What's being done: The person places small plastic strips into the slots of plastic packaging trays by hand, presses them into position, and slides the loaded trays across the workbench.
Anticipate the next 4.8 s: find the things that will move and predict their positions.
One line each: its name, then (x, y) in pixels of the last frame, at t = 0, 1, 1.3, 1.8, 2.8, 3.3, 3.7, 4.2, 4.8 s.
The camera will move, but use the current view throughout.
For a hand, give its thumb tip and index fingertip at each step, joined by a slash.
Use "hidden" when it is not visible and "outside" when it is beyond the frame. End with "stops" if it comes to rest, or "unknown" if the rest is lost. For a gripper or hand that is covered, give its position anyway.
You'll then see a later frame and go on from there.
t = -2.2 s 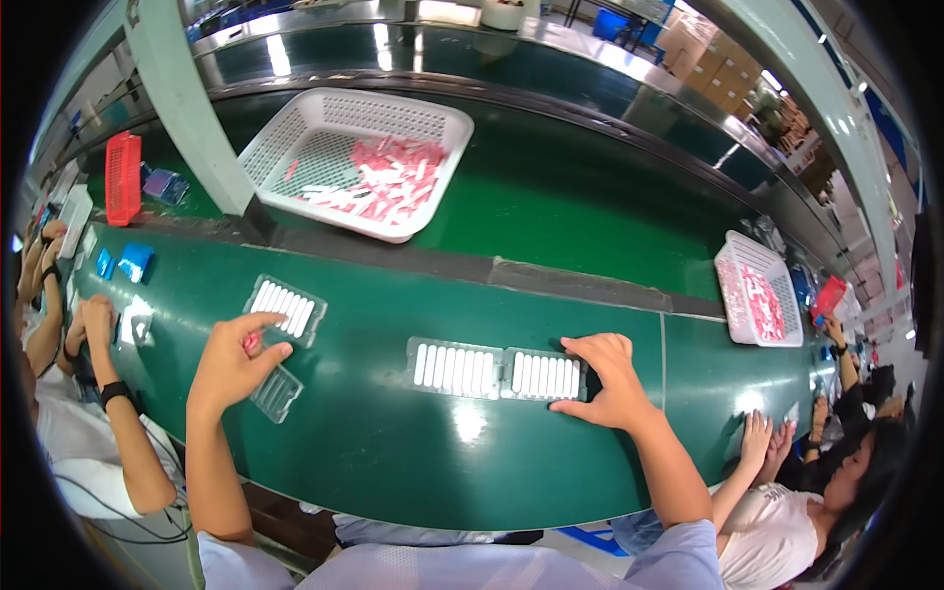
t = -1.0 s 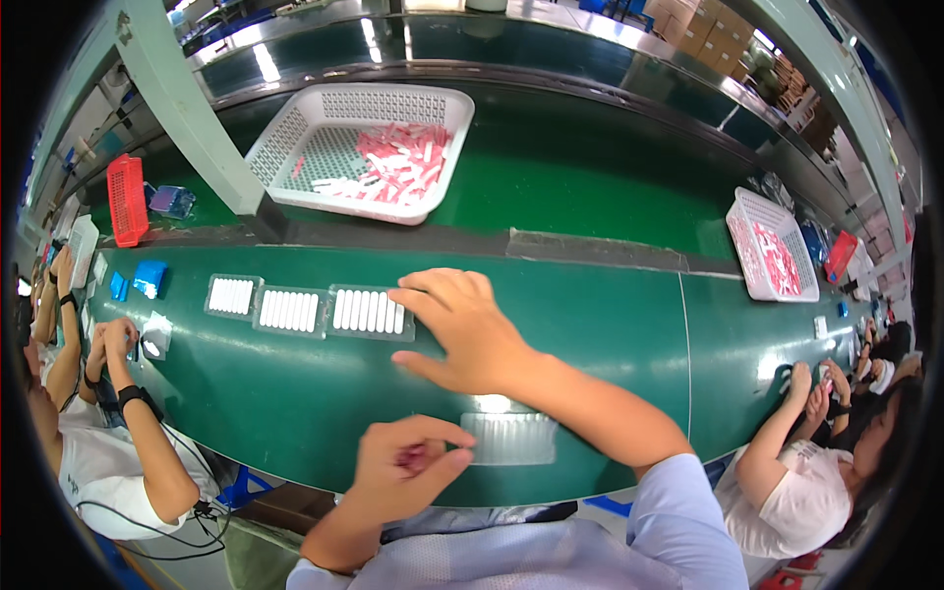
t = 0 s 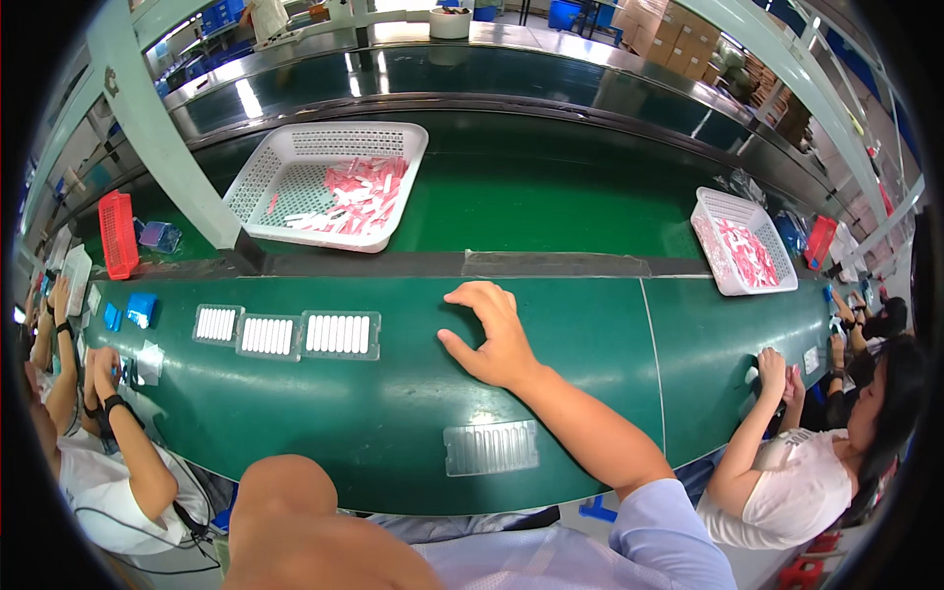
clear slotted plastic tray: (491, 448) (491, 448) (491, 448) (491, 448) (491, 448) (491, 448) (491, 448) (491, 448) (480, 351)
bunch of pink and white strips: hidden (398, 359) (432, 397) (414, 376) (424, 381) (423, 389) (421, 388) (411, 368) (412, 372)
pink and white plastic strip: hidden hidden hidden hidden hidden hidden (452, 369) (467, 333) (453, 345)
left hand: (300, 587)/(332, 575) (411, 340)/(421, 332) (440, 365)/(455, 360) (428, 362)/(442, 366) (449, 388)/(460, 359) (436, 388)/(459, 404) (442, 380)/(453, 385) (429, 361)/(447, 365) (428, 361)/(443, 361)
right hand: (447, 337)/(452, 300) (458, 338)/(466, 311) (422, 413)/(407, 365) (434, 412)/(417, 350) (452, 378)/(457, 364) (463, 378)/(452, 370) (463, 375)/(467, 371) (481, 326)/(482, 322) (458, 351)/(460, 331)

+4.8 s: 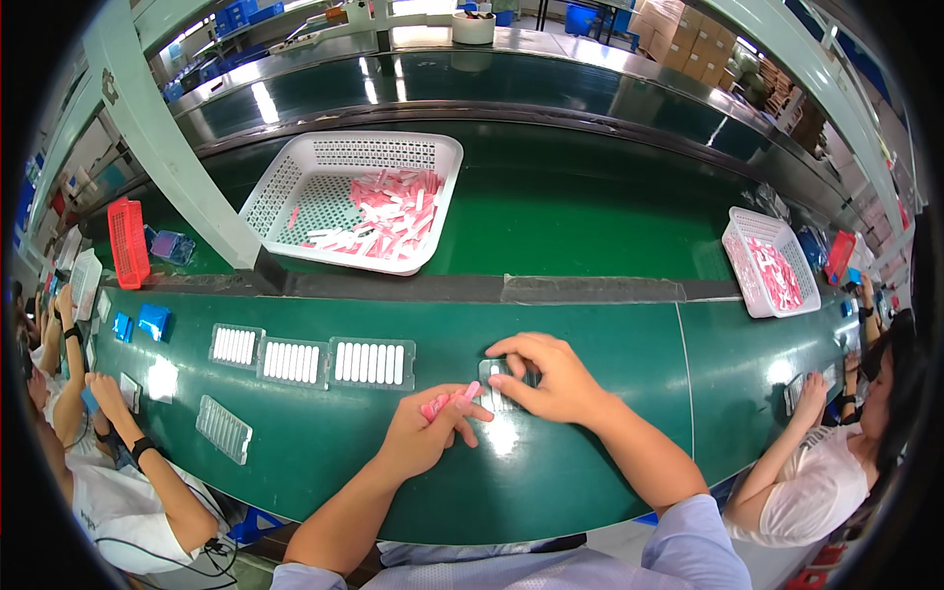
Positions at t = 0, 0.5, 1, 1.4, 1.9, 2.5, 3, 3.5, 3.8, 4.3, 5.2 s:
bunch of pink and white strips: (447, 403) (430, 403) (458, 430) (445, 413) (446, 417) (449, 414) (448, 416) (458, 425) (454, 425) (468, 436) (460, 429)
pink and white plastic strip: hidden hidden (483, 418) (498, 387) stops
pink and white plastic strip: hidden hidden hidden hidden hidden (526, 381) (509, 388) stops
pink and white plastic strip: hidden hidden hidden hidden hidden hidden hidden (525, 363) (516, 381) stops
pink and white plastic strip: hidden hidden hidden hidden hidden hidden hidden hidden hidden (493, 397) (525, 376)
left hand: (465, 393)/(479, 391) (440, 377)/(464, 375) (481, 420)/(504, 410) (469, 408)/(484, 390) (468, 409)/(485, 393) (474, 419)/(491, 406) (466, 409)/(485, 393) (483, 420)/(500, 416) (469, 415)/(494, 404) (485, 425)/(513, 426) (475, 421)/(500, 413)
right hand: (497, 382)/(498, 362) (512, 405)/(520, 403) (490, 411)/(487, 397) (531, 389)/(535, 389) (511, 380)/(509, 359) (528, 375)/(526, 376) (512, 379)/(509, 358) (539, 348)/(540, 354) (528, 372)/(521, 355) (511, 382)/(507, 385) (533, 361)/(529, 337)

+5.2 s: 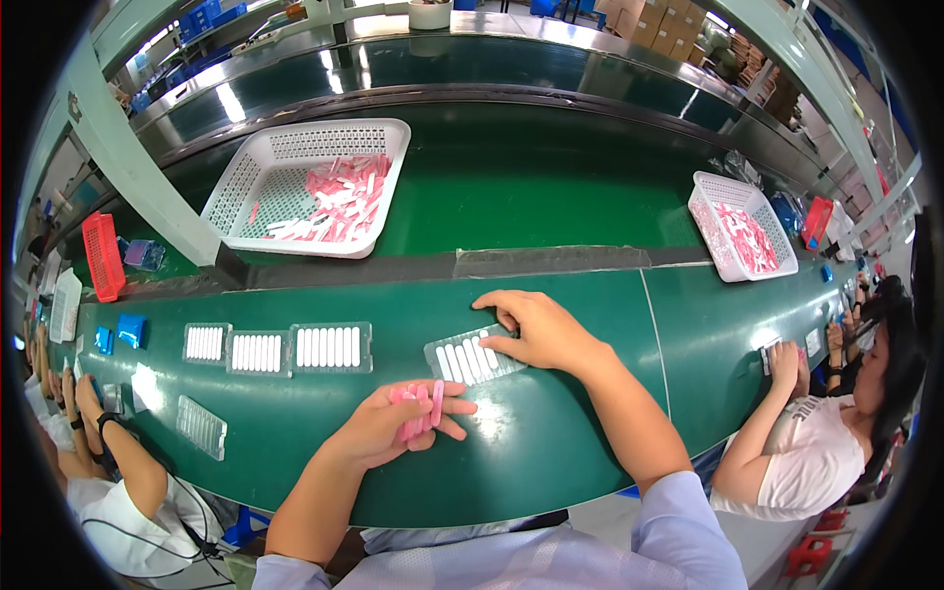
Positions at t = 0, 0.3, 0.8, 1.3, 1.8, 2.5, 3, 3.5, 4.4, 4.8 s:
clear slotted plastic tray: (202, 426) (202, 426) (202, 426) (202, 426) (202, 426) (202, 426) (202, 426) (203, 428) (442, 434) (478, 448)
bunch of pink and white strips: (420, 409) (424, 415) (405, 401) (426, 414) (425, 414) (439, 411) (412, 390) (200, 431) (481, 480) (461, 408)
pink and white plastic strip: hidden (444, 402) (488, 353) stops
pink and white plastic strip: hidden hidden hidden hidden (473, 378) (486, 372) (500, 332) (514, 340) hidden hidden
left hand: (433, 400)/(460, 391) (441, 406)/(467, 392) (428, 396)/(449, 393) (450, 424)/(477, 391) (450, 427)/(473, 408) (458, 410)/(477, 414) (431, 386)/(448, 405) (203, 415)/(216, 429) (480, 477)/(471, 439) (449, 418)/(456, 386)
right hand: (490, 337)/(485, 312) (462, 391)/(450, 371) (514, 352)/(514, 347) (519, 370)/(503, 346) (486, 361)/(481, 363) (489, 365)/(484, 365) (516, 323)/(518, 327) (518, 341)/(505, 319) (501, 372)/(496, 343) (509, 392)/(500, 368)

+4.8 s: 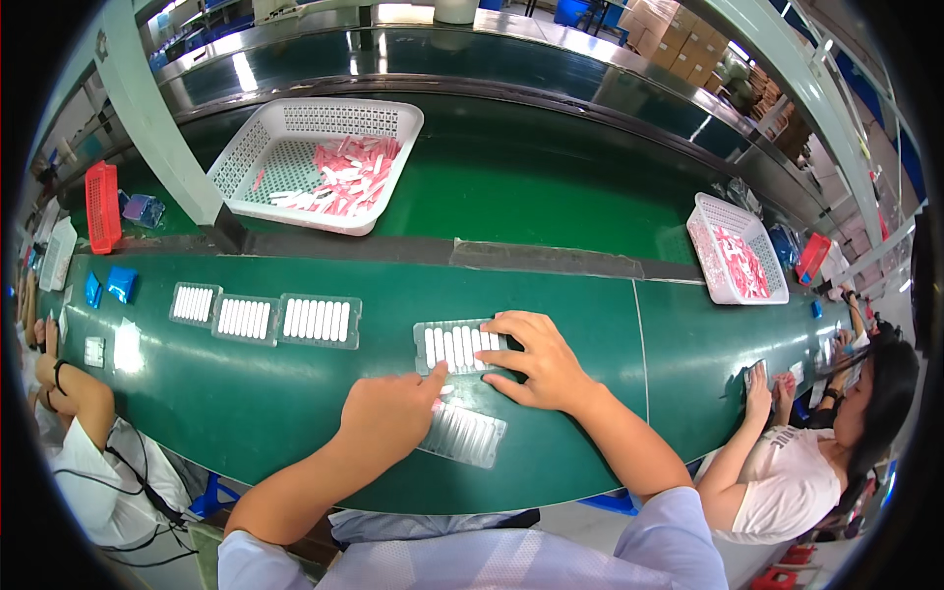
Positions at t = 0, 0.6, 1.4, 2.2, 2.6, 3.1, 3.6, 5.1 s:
clear slotted plastic tray: (460, 347) (461, 337) (408, 333) (338, 315) stops
bunch of pink and white strips: (443, 394) (438, 379) (499, 458) (489, 416) (468, 382) (375, 328) (384, 332) (370, 347)
left hand: (430, 402)/(440, 371) (429, 383)/(444, 351) (487, 453)/(505, 436) (475, 419)/(473, 409) (474, 388)/(483, 381) (407, 329)/(421, 321) (416, 340)/(430, 333) (364, 332)/(408, 354)
right hand: (492, 383)/(485, 358) (497, 366)/(500, 340) (459, 366)/(453, 339) (406, 322)/(408, 271) (473, 264)/(484, 291) (530, 256)/(522, 286) (552, 271)/(544, 293) (459, 473)/(448, 388)

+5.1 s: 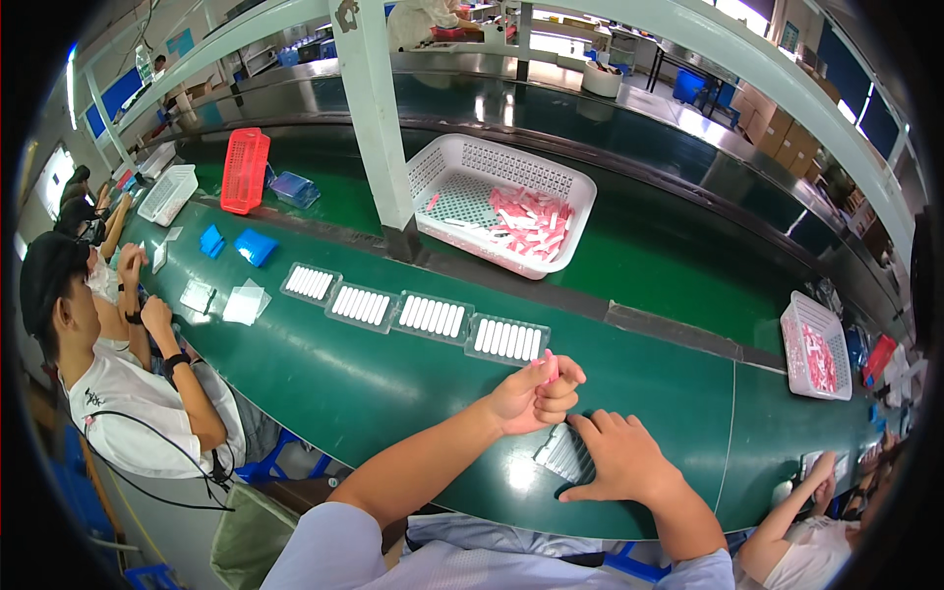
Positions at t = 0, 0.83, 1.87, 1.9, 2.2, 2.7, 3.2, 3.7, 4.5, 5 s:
clear slotted plastic tray: (572, 454) (618, 399) (613, 388) stops
bunch of pink and white strips: (547, 369) (576, 379) (591, 436) (591, 436) (590, 426) (576, 419) (594, 415) (590, 430) (584, 408) (579, 406)
left hand: (545, 355)/(579, 381) (601, 372)/(615, 374) (617, 425)/(615, 427) (616, 421)/(614, 424) (612, 390)/(617, 411) (586, 374)/(593, 404) (619, 419)/(606, 429) (618, 431)/(612, 440) (609, 410)/(618, 408) (610, 414)/(619, 415)
right hand: (569, 496)/(582, 421) (602, 443)/(643, 372) (582, 452)/(603, 409) (583, 448)/(605, 407) (601, 429)/(607, 420) (568, 458)/(586, 424) (585, 452)/(609, 410) (582, 447)/(601, 412) (602, 435)/(621, 393) (639, 401)/(641, 397)

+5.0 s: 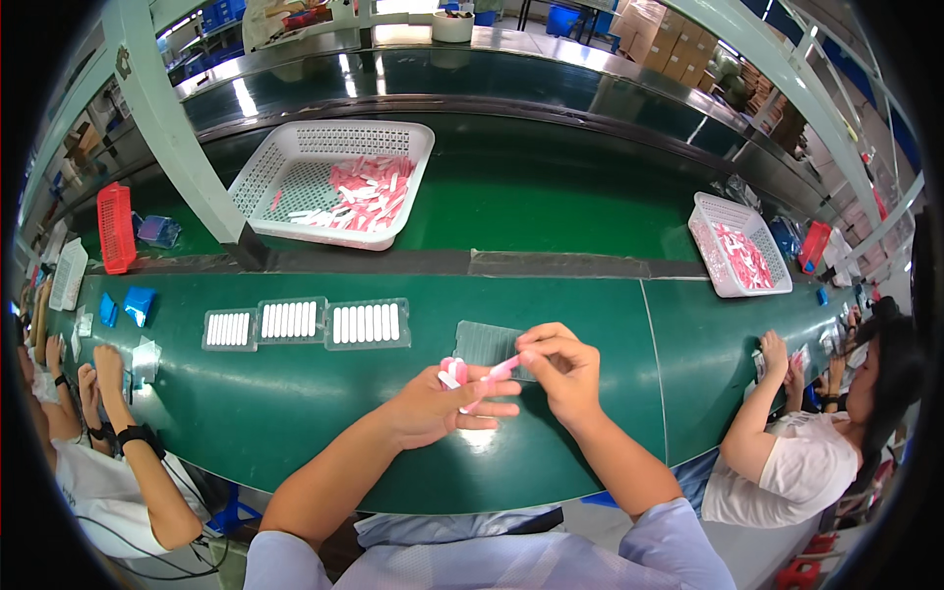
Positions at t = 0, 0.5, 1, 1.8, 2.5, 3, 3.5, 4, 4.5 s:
bunch of pink and white strips: (457, 379) (397, 351) (394, 364) (407, 374) (417, 384) (411, 379) (417, 384) (432, 405) (428, 397)
pink and white plastic strip: (504, 366) (515, 350) (469, 359) (461, 345) stops
pink and white plastic strip: hidden hidden hidden (480, 348) (463, 327) stops
left hand: (492, 381)/(509, 376) (413, 338)/(426, 323) (409, 363)/(423, 352) (427, 378)/(438, 362) (433, 384)/(451, 371) (424, 377)/(444, 363) (427, 381)/(447, 366) (448, 407)/(475, 399) (449, 403)/(461, 408)
right hand: (523, 358)/(524, 353) (536, 339)/(532, 343) (474, 350)/(466, 320) (498, 338)/(494, 339) (451, 375)/(453, 354) (505, 370)/(517, 375) (495, 366)/(492, 345) (457, 409)/(449, 389) (463, 407)/(471, 393)

